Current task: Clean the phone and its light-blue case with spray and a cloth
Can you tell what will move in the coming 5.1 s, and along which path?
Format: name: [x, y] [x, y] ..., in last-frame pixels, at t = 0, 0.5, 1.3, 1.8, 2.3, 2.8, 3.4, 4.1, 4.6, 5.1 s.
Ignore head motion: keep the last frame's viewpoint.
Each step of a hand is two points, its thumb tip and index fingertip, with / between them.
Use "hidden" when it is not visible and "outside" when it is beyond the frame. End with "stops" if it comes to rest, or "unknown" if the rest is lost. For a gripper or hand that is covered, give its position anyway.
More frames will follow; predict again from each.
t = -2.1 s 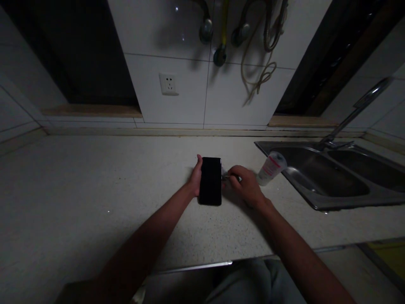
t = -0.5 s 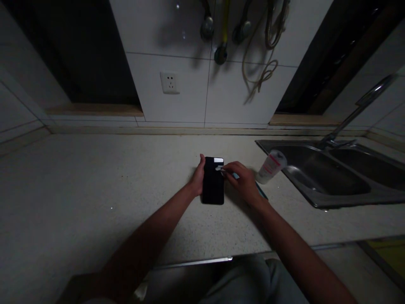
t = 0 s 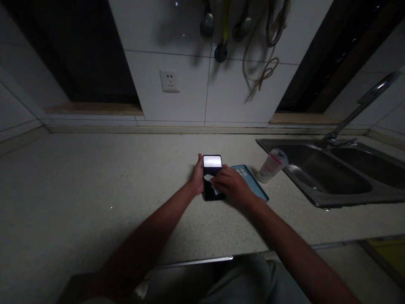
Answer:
white smartphone with black screen: [213, 177] [213, 176] [217, 183] [214, 177] [218, 185] [215, 178] [215, 180] [212, 176] stops
small white wipe: [211, 182] [206, 167] [211, 159] [205, 186] [211, 162] [208, 185] [218, 172] [216, 197] [214, 192] [212, 186]
right hand: [213, 183]/[210, 184] [208, 179]/[200, 172] [213, 175]/[208, 162] [211, 193]/[204, 190] [210, 184]/[207, 168] [211, 191]/[207, 190] [221, 177]/[219, 178] [218, 197]/[216, 198] [218, 192]/[216, 196] [217, 187]/[216, 190]

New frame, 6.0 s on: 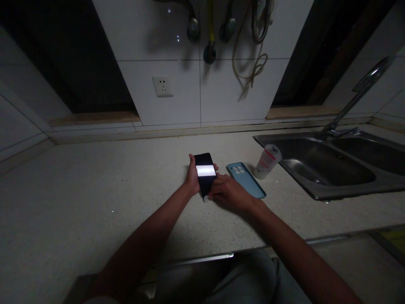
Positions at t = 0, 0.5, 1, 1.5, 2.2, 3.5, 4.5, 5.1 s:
white smartphone with black screen: [206, 175] [206, 175] [207, 174] [206, 175] [208, 175] [209, 174] [218, 170] [220, 171]
small white wipe: [206, 198] [213, 181] [210, 184] [209, 187] [208, 172] [216, 172] [224, 165] [228, 163]
left hand: [190, 156]/[212, 163] [190, 155]/[212, 163] [190, 155]/[212, 162] [190, 155]/[212, 163] [193, 154]/[213, 161] [198, 155]/[204, 159] [233, 176]/[218, 156] [231, 178]/[222, 157]
right hand: [210, 196]/[209, 199] [217, 184]/[217, 185] [213, 187]/[214, 190] [213, 189]/[213, 190] [211, 174]/[210, 174] [214, 172]/[219, 180] [223, 166]/[221, 168] [224, 165]/[227, 169]

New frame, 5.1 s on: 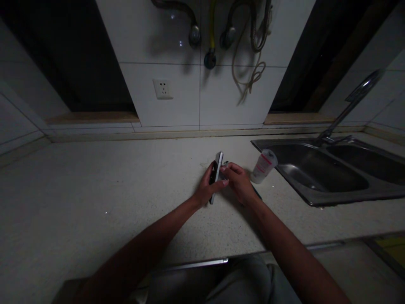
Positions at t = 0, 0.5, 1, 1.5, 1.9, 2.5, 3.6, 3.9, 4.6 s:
white smartphone with black screen: [216, 175] [218, 176] [217, 176] [220, 184] [218, 188] [216, 183] [209, 177] [210, 179] [202, 173]
small white wipe: [225, 167] [227, 166] [227, 167] [231, 161] [223, 168] [227, 167] [204, 183] [208, 173] [198, 187]
left hand: [227, 182]/[220, 161] [229, 183]/[221, 162] [227, 182]/[221, 163] [226, 191]/[228, 187] [223, 185]/[228, 191] [208, 164]/[226, 174] [197, 162]/[218, 165] [201, 162]/[219, 167] [189, 159]/[208, 159]
right hand: [221, 169]/[223, 173] [223, 168]/[222, 171] [223, 169]/[222, 172] [233, 166]/[228, 154] [223, 173]/[215, 161] [225, 169]/[220, 160] [204, 198]/[197, 193] [210, 184]/[203, 179] [202, 200]/[195, 193]

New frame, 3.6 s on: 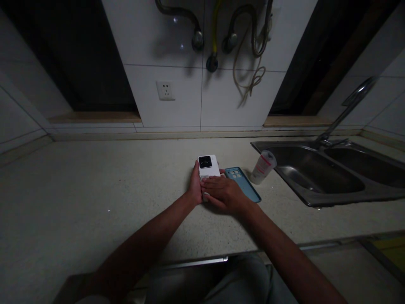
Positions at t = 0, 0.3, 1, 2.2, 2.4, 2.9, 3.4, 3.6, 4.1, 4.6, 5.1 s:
white smartphone with black screen: [210, 177] [211, 178] [203, 173] [206, 174] [205, 173] [198, 170] stops
small white wipe: [205, 182] [209, 172] [199, 187] [209, 174] [213, 175] [206, 178] hidden hidden hidden hidden [204, 180]
left hand: [198, 162]/[218, 165] [202, 162]/[220, 167] [190, 159]/[209, 159] [196, 160]/[217, 162] [193, 159]/[212, 159] [184, 161]/[199, 154] stops
right hand: [206, 196]/[198, 192] [211, 183]/[204, 178] [203, 198]/[196, 192] [209, 179]/[205, 171] [214, 177]/[209, 169] [208, 187]/[202, 183] [206, 188]/[202, 188] [206, 187]/[204, 189] [206, 186]/[204, 187] [206, 188]/[202, 189] [206, 191]/[198, 189]

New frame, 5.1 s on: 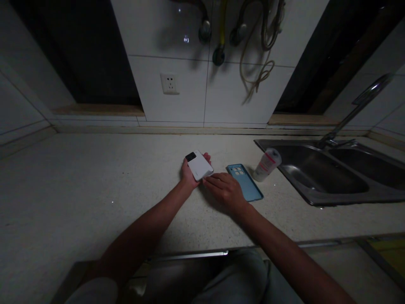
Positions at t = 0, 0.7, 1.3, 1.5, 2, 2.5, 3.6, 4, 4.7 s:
white smartphone with black screen: [199, 165] [203, 167] [214, 173] [216, 175] [220, 176] [220, 177] [207, 165] [209, 166] [209, 168]
small white wipe: [207, 176] [220, 171] [223, 170] [227, 170] [232, 165] hidden [221, 172] [222, 171] [226, 176]
left hand: [188, 158]/[201, 152] [191, 155]/[208, 155] [213, 156]/[217, 164] [219, 160]/[219, 166] [217, 165]/[214, 161] [207, 158]/[226, 159] [205, 163]/[211, 156] [209, 167]/[213, 159] [209, 169]/[213, 159]
right hand: [209, 186]/[201, 184] [224, 168]/[222, 168] [228, 164]/[228, 164] [228, 164]/[227, 165] [226, 166]/[225, 160] [227, 174]/[222, 159] [224, 176]/[216, 174] [224, 173]/[219, 171] [220, 175]/[218, 174]

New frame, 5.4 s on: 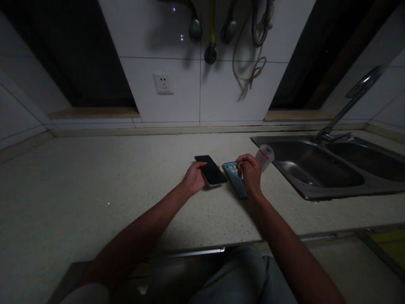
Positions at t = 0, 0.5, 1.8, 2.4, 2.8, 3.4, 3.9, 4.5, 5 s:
light-blue phone case: [235, 180] [237, 180] [218, 182] [214, 189] [218, 188] [213, 181] [212, 178] [211, 179] [211, 181]
left hand: [206, 165]/[213, 160] [208, 165]/[211, 162] [208, 169]/[207, 161] [207, 175]/[208, 161] [213, 176]/[208, 159] [210, 165]/[210, 163] [207, 161]/[206, 162] [200, 153]/[205, 156] [198, 156]/[198, 159]
right hand: [241, 162]/[238, 162] [245, 174]/[245, 175] [224, 180]/[222, 179] [217, 179]/[220, 178] [219, 178]/[221, 175] [233, 169]/[229, 168] [218, 175]/[223, 166] [212, 189]/[216, 179] [211, 189]/[215, 180]

